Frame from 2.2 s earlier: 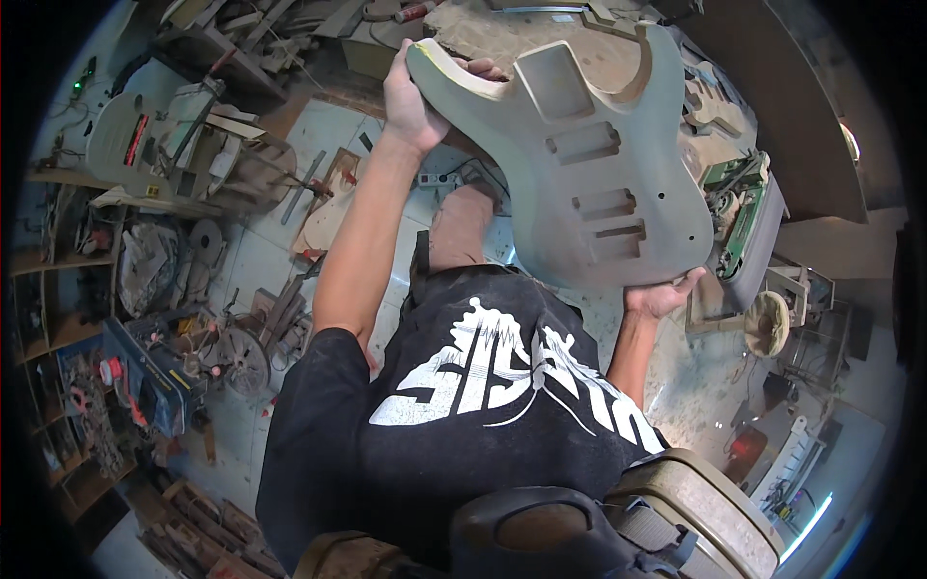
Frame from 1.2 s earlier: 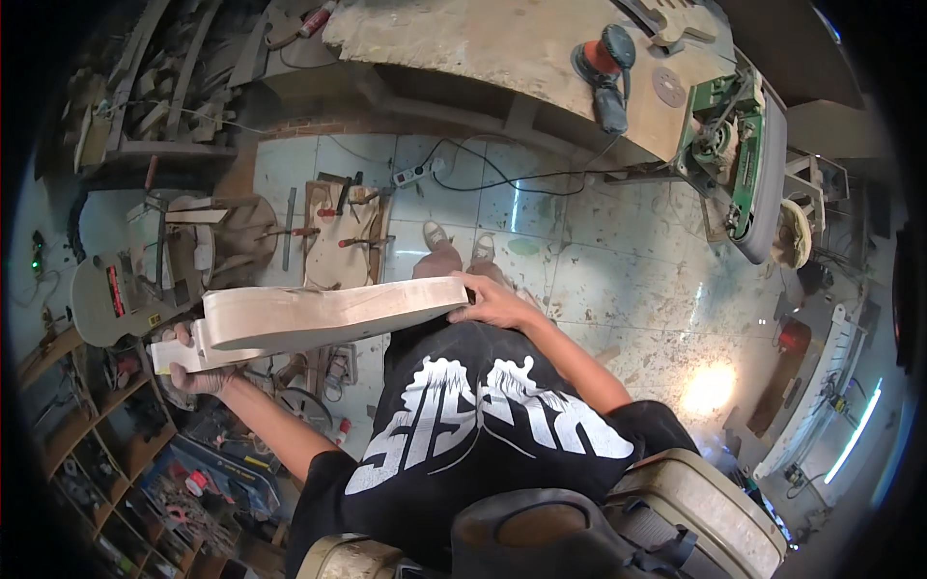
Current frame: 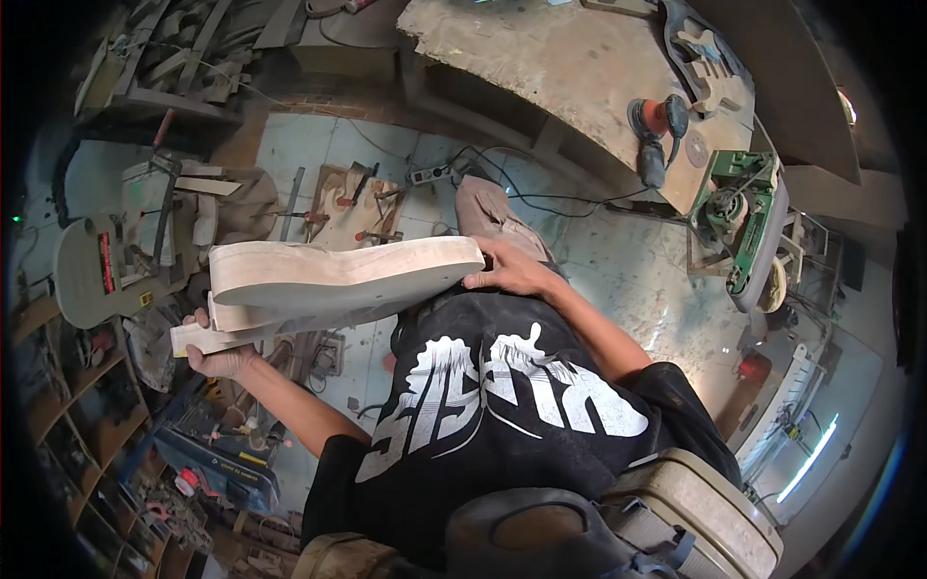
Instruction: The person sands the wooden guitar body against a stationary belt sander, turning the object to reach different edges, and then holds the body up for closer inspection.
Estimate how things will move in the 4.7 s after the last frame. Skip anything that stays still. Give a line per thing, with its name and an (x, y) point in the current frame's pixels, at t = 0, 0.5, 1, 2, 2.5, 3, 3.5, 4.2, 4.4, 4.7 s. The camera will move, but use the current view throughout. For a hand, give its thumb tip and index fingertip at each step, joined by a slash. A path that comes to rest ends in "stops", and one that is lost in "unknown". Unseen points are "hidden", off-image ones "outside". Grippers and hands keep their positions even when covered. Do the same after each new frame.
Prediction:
pale sanded wooden guitar body: (340, 285) (338, 263) (463, 139) (559, 89) (594, 84) (624, 97) (635, 88) (661, 77) stops
orange and grey orbital sander: (659, 126) (659, 126) (659, 126) (696, 153) (727, 166) stops
left hand: (188, 349)/(190, 323) (177, 318)/(185, 291) (349, 90)/(376, 87) (507, 42)/(511, 59) (564, 50)/(544, 50) (578, 70)/(555, 60) (573, 59)/(557, 45) (629, 27)/outside (644, 16)/outside (641, 16)/outside
right hand: (464, 288)/(453, 251) (466, 275)/(458, 243) (571, 216)/(548, 194) (690, 153)/(710, 132) (686, 137)/(703, 130) (688, 85)/(704, 66) (711, 77)/(722, 74) (712, 87)/(724, 87) stops

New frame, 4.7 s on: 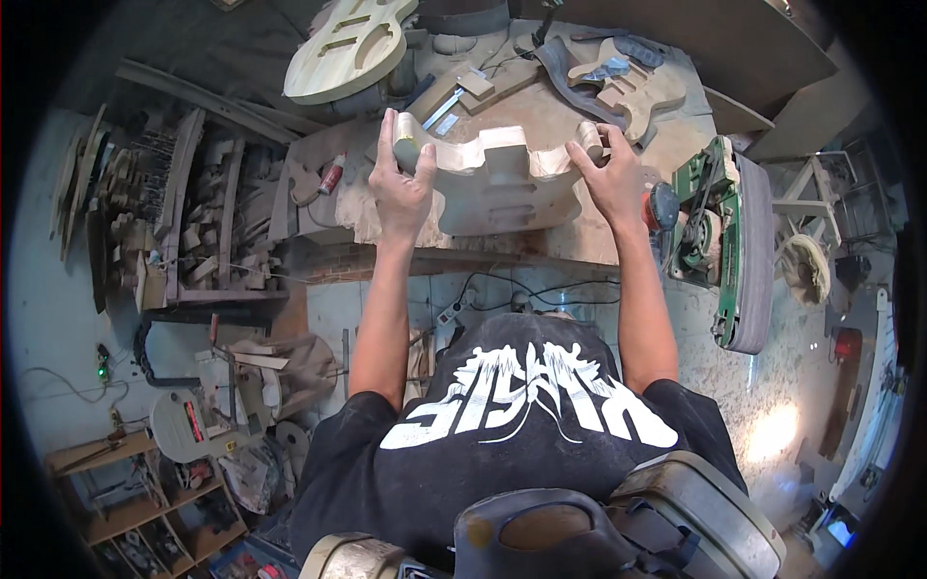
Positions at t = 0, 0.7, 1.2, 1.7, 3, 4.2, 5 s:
pale sanded wooden guitar body: (504, 185) (508, 167) (508, 163) (509, 157) (492, 173) (511, 192) (520, 203)
left hand: (435, 148)/(391, 112) (455, 142)/(425, 118) (461, 131)/(434, 111) (477, 113)/(450, 96) (449, 168)/(450, 163) (404, 268)/(413, 266) (428, 299)/(441, 298)
right hand: (571, 145)/(592, 132) (563, 154)/(572, 143) (558, 186)/(576, 165) (552, 223)/(572, 206) (570, 221)/(560, 215) (578, 207)/(566, 205) (622, 131)/(649, 135)

